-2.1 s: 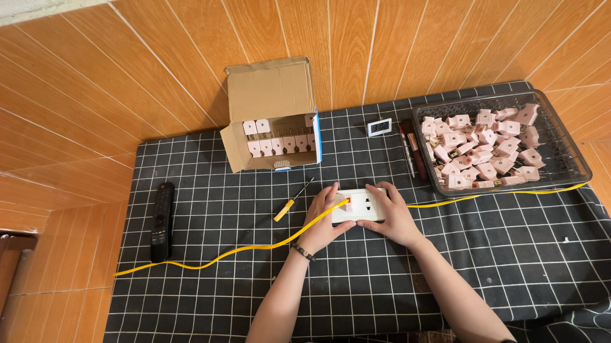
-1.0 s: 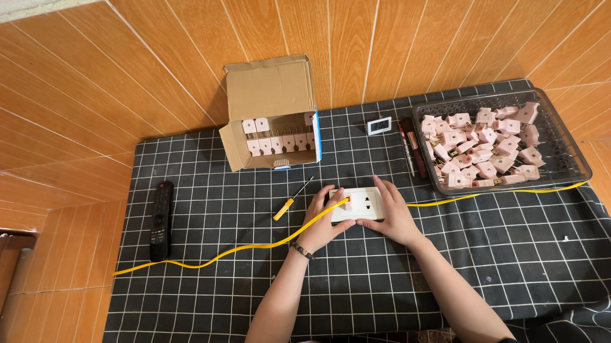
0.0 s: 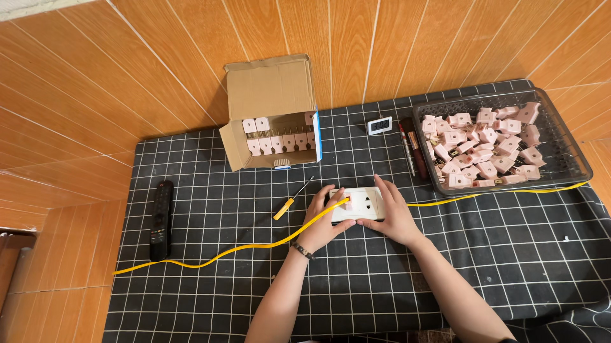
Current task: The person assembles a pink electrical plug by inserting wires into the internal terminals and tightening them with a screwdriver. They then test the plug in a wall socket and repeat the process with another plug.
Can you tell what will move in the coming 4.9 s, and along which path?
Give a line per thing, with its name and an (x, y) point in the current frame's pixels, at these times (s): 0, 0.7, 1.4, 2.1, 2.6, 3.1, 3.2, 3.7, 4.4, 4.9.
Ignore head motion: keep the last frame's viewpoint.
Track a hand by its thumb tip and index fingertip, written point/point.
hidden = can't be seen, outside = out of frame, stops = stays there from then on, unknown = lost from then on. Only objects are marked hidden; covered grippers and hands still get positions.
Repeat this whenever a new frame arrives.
pink two-prong plug with brass terminals: (348, 203) (345, 205) (367, 201) stops
yellow plug cable: (239, 248) (239, 255) (255, 244) (247, 244) stops
left hand: (353, 222)/(343, 188) (349, 207)/(349, 204) (365, 207)/(369, 192) (365, 218)/(363, 192) (356, 225)/(346, 185) (356, 223)/(341, 182) (356, 223)/(341, 182) (356, 224)/(348, 191) (356, 223)/(345, 185) (356, 223)/(348, 190)
right hand: (357, 222)/(374, 174) (358, 224)/(365, 188) (361, 224)/(374, 179) (361, 228)/(369, 182) (361, 229)/(370, 182) (360, 228)/(369, 181) (361, 227)/(370, 181) (361, 226)/(370, 179) (361, 227)/(368, 183) (361, 227)/(367, 184)

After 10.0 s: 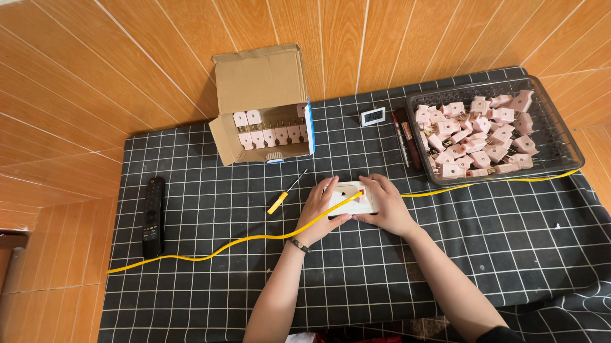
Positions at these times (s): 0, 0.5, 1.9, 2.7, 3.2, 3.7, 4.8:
white double socket box: (351, 198) (351, 198) (432, 205) stops
yellow-handled screwdriver: (284, 194) (284, 194) (284, 194) (284, 194) (309, 211) (328, 218) (324, 196)
pink two-prong plug with brass terminals: (362, 195) (362, 195) (355, 193) (350, 192) (350, 193) (347, 193) (360, 187)
yellow plug cable: (242, 239) (242, 239) (230, 236) (236, 251) (242, 249) (239, 250) (243, 237)
left hand: (349, 216)/(339, 179) (338, 210)/(349, 190) (325, 201)/(345, 199) (299, 229)/(303, 221) (298, 211)/(299, 206) (327, 225)/(327, 217) (320, 197)/(324, 194)
right hand: (355, 219)/(360, 178) (354, 220)/(360, 179) (384, 187)/(362, 190) (355, 193)/(348, 189) (343, 200)/(341, 192) (341, 201)/(341, 191) (356, 193)/(363, 180)

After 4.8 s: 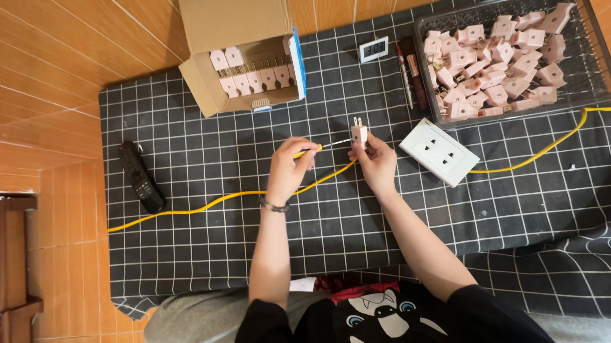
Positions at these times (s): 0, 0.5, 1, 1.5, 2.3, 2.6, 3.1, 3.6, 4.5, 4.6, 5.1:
yellow-handled screwdriver: (318, 148) (313, 152) (314, 154) (310, 155) (312, 154) (310, 153) (311, 153) (310, 155) (311, 155) (311, 154) (302, 148)
left hand: (313, 150)/(318, 146) (304, 148)/(306, 148) (303, 148)/(309, 156) (303, 153)/(308, 145) (300, 147)/(308, 150) (306, 157)/(310, 148) (301, 152)/(306, 147) (298, 146)/(306, 152) (301, 148)/(307, 152) (301, 149)/(307, 149) (297, 148)/(299, 144)
right hand: (355, 143)/(362, 128) (349, 149)/(360, 132) stops

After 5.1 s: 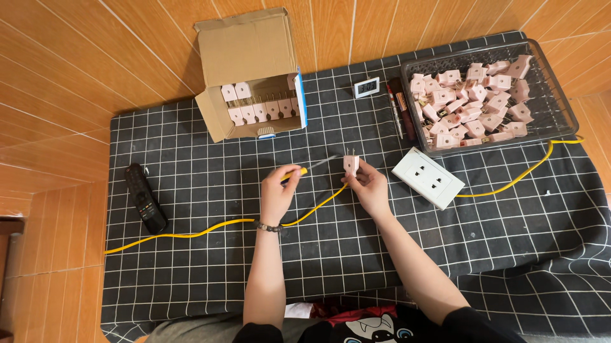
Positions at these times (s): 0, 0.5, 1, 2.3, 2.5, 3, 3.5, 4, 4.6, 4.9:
yellow-handled screwdriver: (304, 171) (299, 172) (299, 172) (299, 172) (299, 172) (299, 173) (330, 192) (323, 196) (306, 170) (309, 180)
pink two-prong plug with brass terminals: (351, 165) (336, 177) (342, 171) (334, 161) (342, 167) (346, 174) (344, 176) (341, 168) (349, 172) (349, 175)
yellow plug cable: (232, 221) (228, 234) (233, 233) (236, 226) stops
pink plug cover half with screw: hidden hidden (321, 174) (277, 161) stops
pink plug casing half: hidden hidden hidden (364, 164) (330, 174) stops
left hand: (299, 170)/(301, 167) (346, 197)/(346, 181) (327, 184)/(322, 169) (331, 186)/(328, 182) (335, 191)/(334, 187) (295, 181)/(295, 168) (341, 197)/(333, 187) (337, 192)/(330, 191) (302, 178)/(304, 169) (301, 180)/(303, 176)
right hand: (346, 174)/(354, 157) (335, 189)/(330, 165) (349, 174)/(339, 159) (361, 166)/(366, 148) (353, 168)/(350, 161) (352, 170)/(349, 168) (361, 167)/(359, 163) (354, 169)/(348, 163) (357, 168)/(352, 167) (355, 168)/(351, 167)

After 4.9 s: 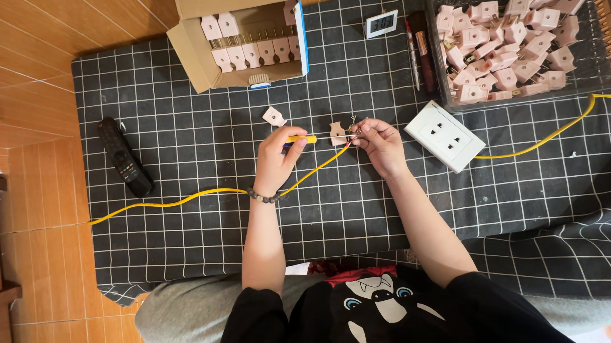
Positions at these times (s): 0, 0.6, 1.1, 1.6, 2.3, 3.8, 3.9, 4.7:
yellow-handled screwdriver: (313, 139) (316, 139) (312, 138) (311, 142) (312, 144) (333, 151) (333, 151) (338, 159)
left hand: (304, 138)/(305, 134) (314, 143)/(311, 137) (309, 142)/(308, 135) (304, 142)/(306, 139) (306, 139)/(307, 144) (332, 154)/(331, 147) (332, 154)/(331, 147) (338, 161)/(337, 154)

